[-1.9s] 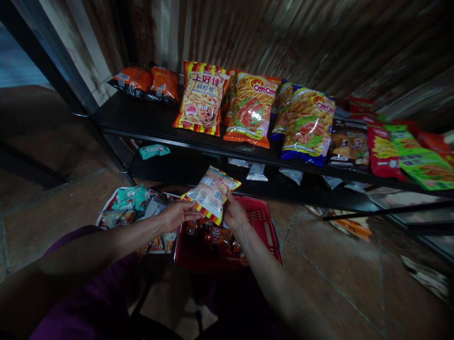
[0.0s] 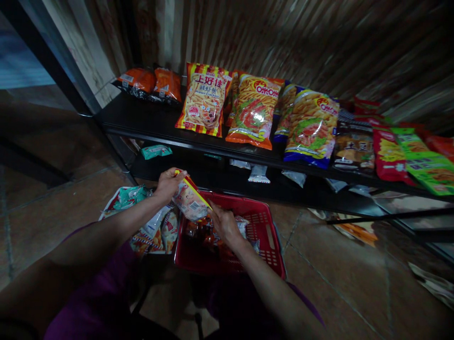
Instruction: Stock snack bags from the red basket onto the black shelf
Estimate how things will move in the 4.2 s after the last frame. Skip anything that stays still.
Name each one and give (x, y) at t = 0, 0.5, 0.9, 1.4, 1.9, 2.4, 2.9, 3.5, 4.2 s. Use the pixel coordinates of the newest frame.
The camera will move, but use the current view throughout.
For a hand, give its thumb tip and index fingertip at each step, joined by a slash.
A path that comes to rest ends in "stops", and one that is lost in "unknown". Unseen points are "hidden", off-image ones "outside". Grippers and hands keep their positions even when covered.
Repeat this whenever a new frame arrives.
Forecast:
yellow and red striped prawn cracker bag: (190, 198) (198, 187) (197, 193) (205, 213) (203, 213) (196, 187) (212, 88) (211, 101) (206, 102)
left hand: (189, 171)/(185, 175) (199, 188)/(194, 180) (195, 190)/(195, 185) (200, 210)/(203, 196) (197, 200)/(202, 188) (183, 165)/(189, 156) (199, 88)/(189, 72) (195, 108)/(186, 90) (203, 107)/(190, 88)
right hand: (206, 213)/(206, 205) (207, 213)/(203, 197) (191, 226)/(186, 210) (226, 192)/(223, 194) (225, 192)/(220, 195) (206, 203)/(209, 177) (224, 100)/(228, 93) (218, 104)/(235, 91) (214, 101)/(234, 90)

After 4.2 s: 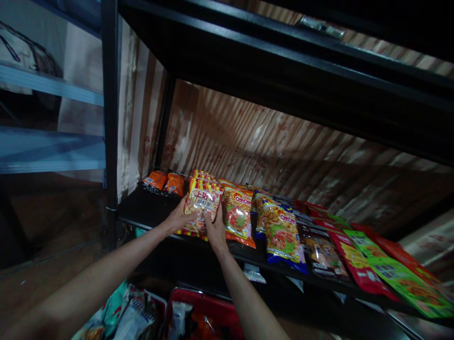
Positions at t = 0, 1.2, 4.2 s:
right hand: (206, 211)/(220, 201) (208, 209)/(223, 199) (200, 158)/(202, 161)

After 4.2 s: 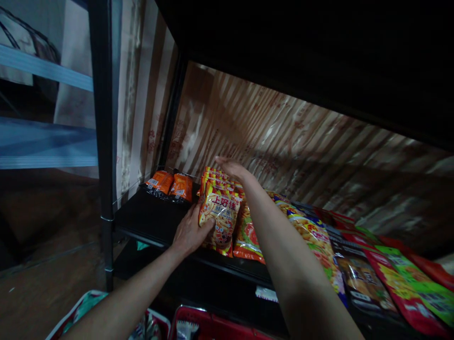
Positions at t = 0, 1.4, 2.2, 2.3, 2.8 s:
right hand: (215, 158)/(215, 161) (216, 191)/(221, 180) (214, 226)/(221, 207) stops

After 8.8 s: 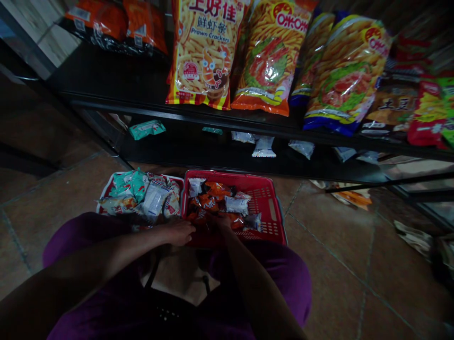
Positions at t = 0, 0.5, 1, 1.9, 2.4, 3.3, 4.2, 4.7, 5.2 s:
orange snack bag with white lettering: (204, 219) (209, 211) (215, 200) (207, 192) (204, 198) (213, 193) (213, 195) stops
left hand: (190, 238)/(195, 235) (191, 238)/(196, 233) (193, 214)/(198, 203) (194, 178)/(197, 178) (205, 192)/(207, 181) (206, 199)/(206, 190) (200, 197)/(201, 189) (201, 210)/(204, 197) unknown

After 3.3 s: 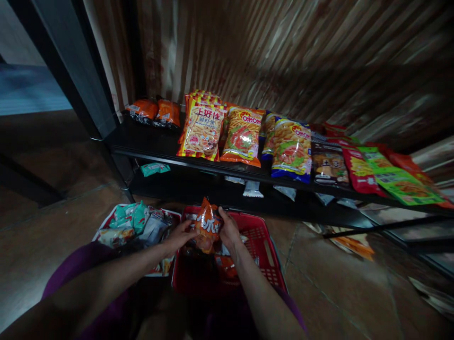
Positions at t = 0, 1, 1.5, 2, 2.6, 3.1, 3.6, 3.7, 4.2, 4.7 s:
orange snack bag with white lettering: (206, 226) (207, 228) (209, 229) (209, 229) (203, 238) (208, 239) (213, 243) (213, 246) (213, 251) (213, 245)
left hand: (200, 231)/(201, 224) (196, 229)/(197, 222) (195, 244)/(199, 230) unknown
right hand: (219, 207)/(219, 210) (222, 208)/(224, 210) (223, 207)/(226, 210) (224, 206)/(226, 209) (215, 210)/(215, 212) (219, 211)/(218, 215) (222, 219)/(220, 224) (222, 221)/(220, 226) unknown

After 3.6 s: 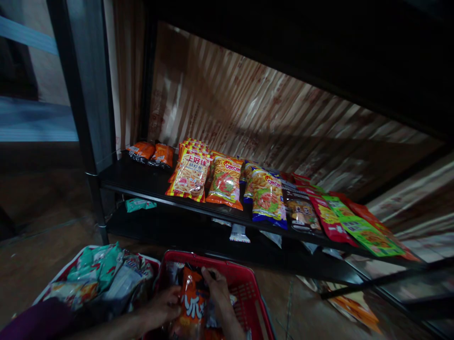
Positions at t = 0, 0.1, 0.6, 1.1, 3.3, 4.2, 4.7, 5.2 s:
orange snack bag with white lettering: (192, 304) (191, 308) (191, 317) (191, 307) (200, 284) (214, 284) (223, 285) (204, 301)
left hand: (184, 313)/(188, 293) (182, 318)/(187, 295) (188, 326)/(189, 304) (190, 313)/(188, 299) (184, 300)/(190, 294) (191, 258)/(195, 245) (225, 226)/(232, 219) (205, 230)/(215, 225)

